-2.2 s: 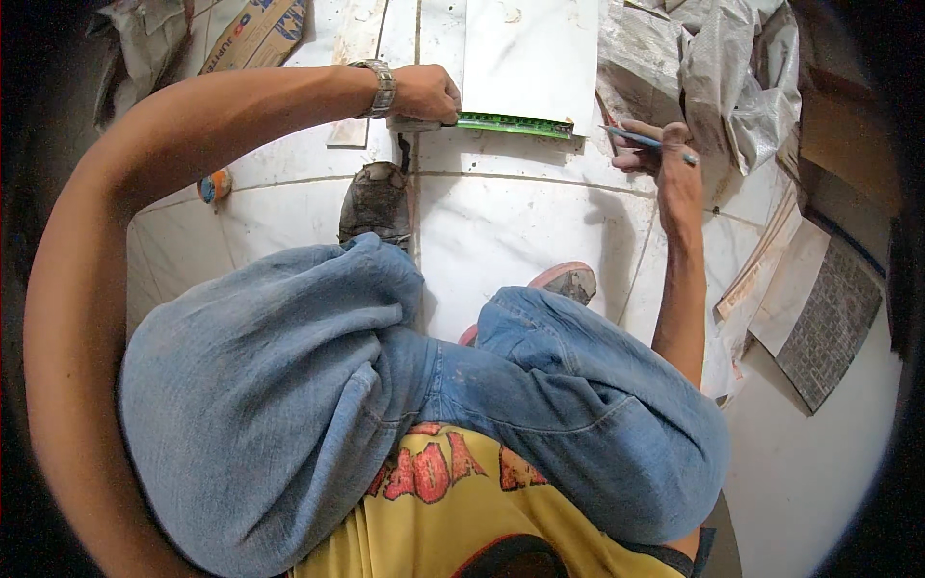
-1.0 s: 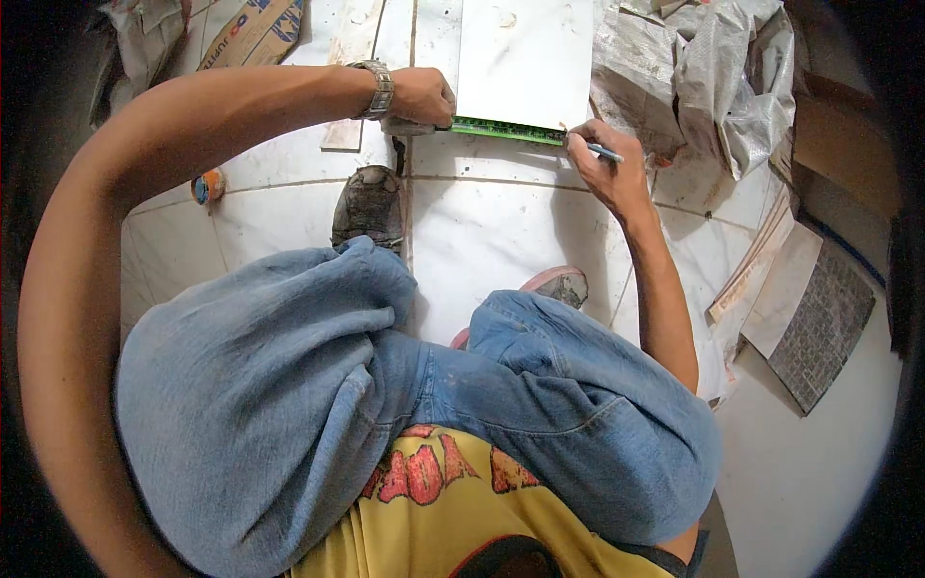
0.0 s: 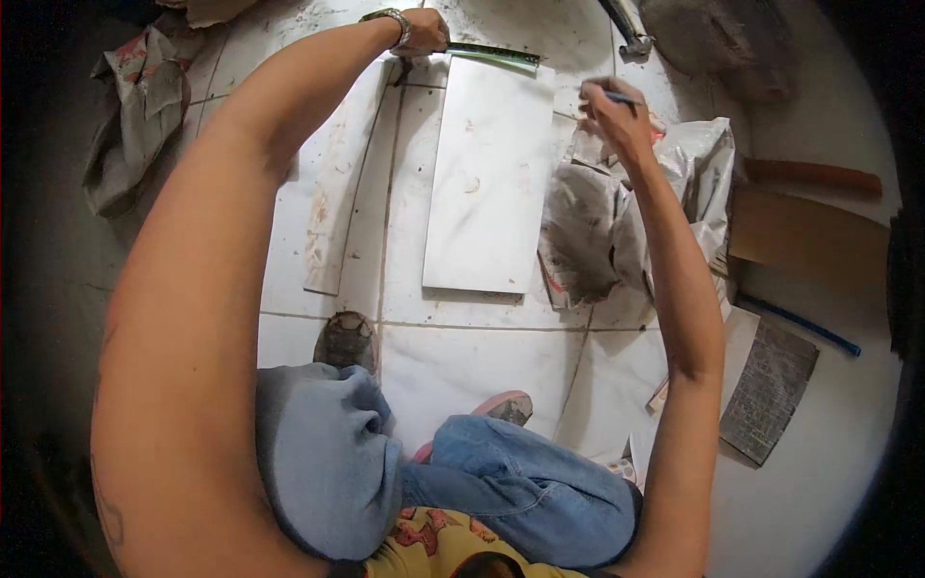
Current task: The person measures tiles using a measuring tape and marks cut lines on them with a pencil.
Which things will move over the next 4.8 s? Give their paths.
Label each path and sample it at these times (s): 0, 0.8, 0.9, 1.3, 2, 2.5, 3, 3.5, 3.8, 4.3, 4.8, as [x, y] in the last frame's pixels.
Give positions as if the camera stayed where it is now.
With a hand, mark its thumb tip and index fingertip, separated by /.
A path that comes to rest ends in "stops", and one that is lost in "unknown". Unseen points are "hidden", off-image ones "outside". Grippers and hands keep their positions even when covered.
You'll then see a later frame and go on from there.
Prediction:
tape measure with green blade: [419, 51] [417, 49] [417, 48] [418, 48] [383, 73] [279, 251] [256, 272] stops
blue pencil: [616, 97] [580, 68] [580, 67] [573, 64] [597, 91] [584, 315] [528, 332] [511, 312] [517, 288] stops
long narrow tile strip: [343, 181] [343, 181] [343, 181] [343, 181] [343, 181] [343, 181] [348, 193] [498, 188] [509, 194] [503, 180] [534, 197]
left hand: [441, 48]/[438, 43] [445, 49]/[442, 50] [446, 49]/[441, 49] [444, 48]/[442, 47] [424, 60]/[409, 67] [289, 244]/[271, 226] [366, 154]/[335, 113] [519, 136]/[474, 111] [519, 147]/[477, 113] [492, 109]/[460, 71] [500, 60]/[507, 48]
right hand: [588, 88]/[583, 93] [557, 63]/[550, 69] [557, 63]/[552, 69] [549, 61]/[550, 66] [573, 79]/[570, 79] [578, 315]/[574, 303] [526, 335]/[519, 321] [493, 310]/[500, 311] [492, 297]/[528, 277] [495, 287]/[521, 272] [488, 291]/[520, 275]

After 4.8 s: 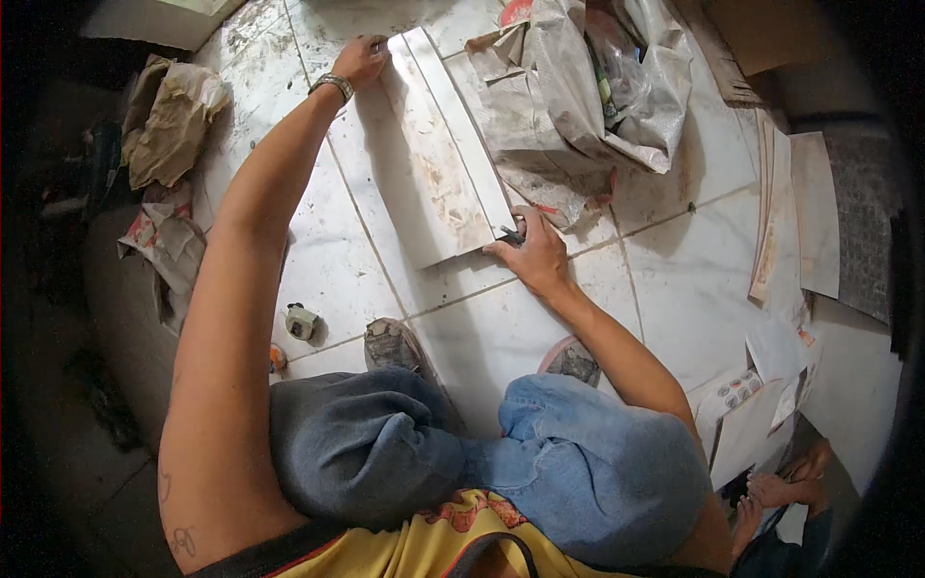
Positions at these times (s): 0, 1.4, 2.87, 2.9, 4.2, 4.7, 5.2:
blue pencil: [513, 234] [511, 232] [516, 232] [516, 231] [516, 232] [572, 225] [504, 181]
left hand: [385, 52]/[387, 38] [377, 48]/[377, 34] [382, 56]/[387, 39] [382, 56]/[387, 39] [383, 59]/[385, 41] [428, 128]/[401, 72] [435, 157]/[406, 96]
right hand: [489, 248]/[518, 217] [494, 245]/[516, 214] [492, 247]/[519, 214] [492, 246]/[519, 214] [496, 245]/[519, 213] [536, 214]/[544, 203] [499, 181]/[496, 167]

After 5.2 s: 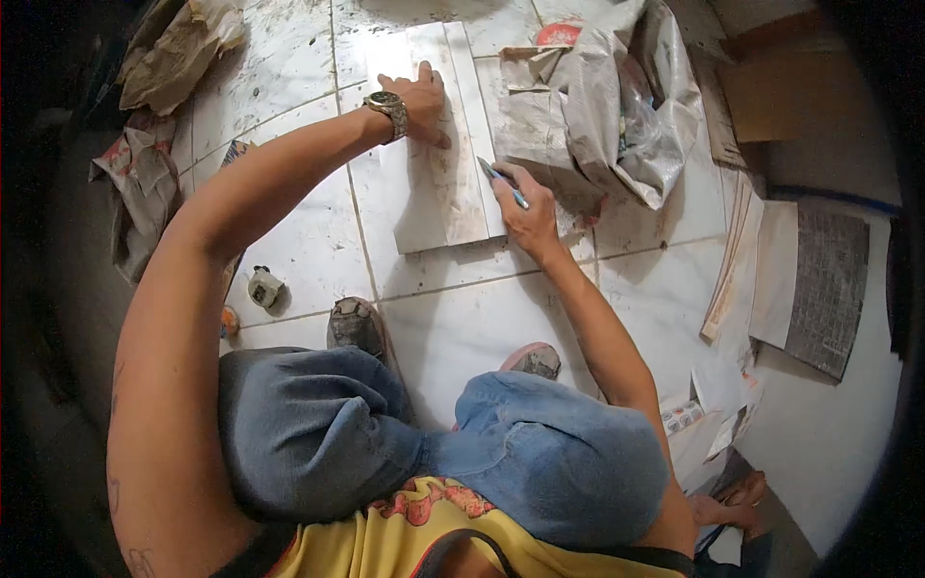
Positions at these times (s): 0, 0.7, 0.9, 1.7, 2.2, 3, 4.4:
blue pencil: [506, 185] [471, 37] [472, 47] [515, 146] [482, 76] [525, 350] hidden
long narrow tile strip: [449, 136] [457, 134] [457, 139] [452, 132] [456, 135] [451, 132] [333, 178]
left hand: [441, 147]/[427, 82] [449, 148]/[438, 86] [447, 145]/[434, 77] [440, 139]/[424, 81] [445, 148]/[434, 80] [464, 113]/[443, 87] [296, 300]/[276, 256]
right hand: [502, 183]/[500, 171] [456, 32]/[459, 30] [458, 47]/[461, 41] [511, 145]/[505, 131] [474, 76]/[473, 67] [526, 357]/[517, 345] [512, 368]/[507, 365]

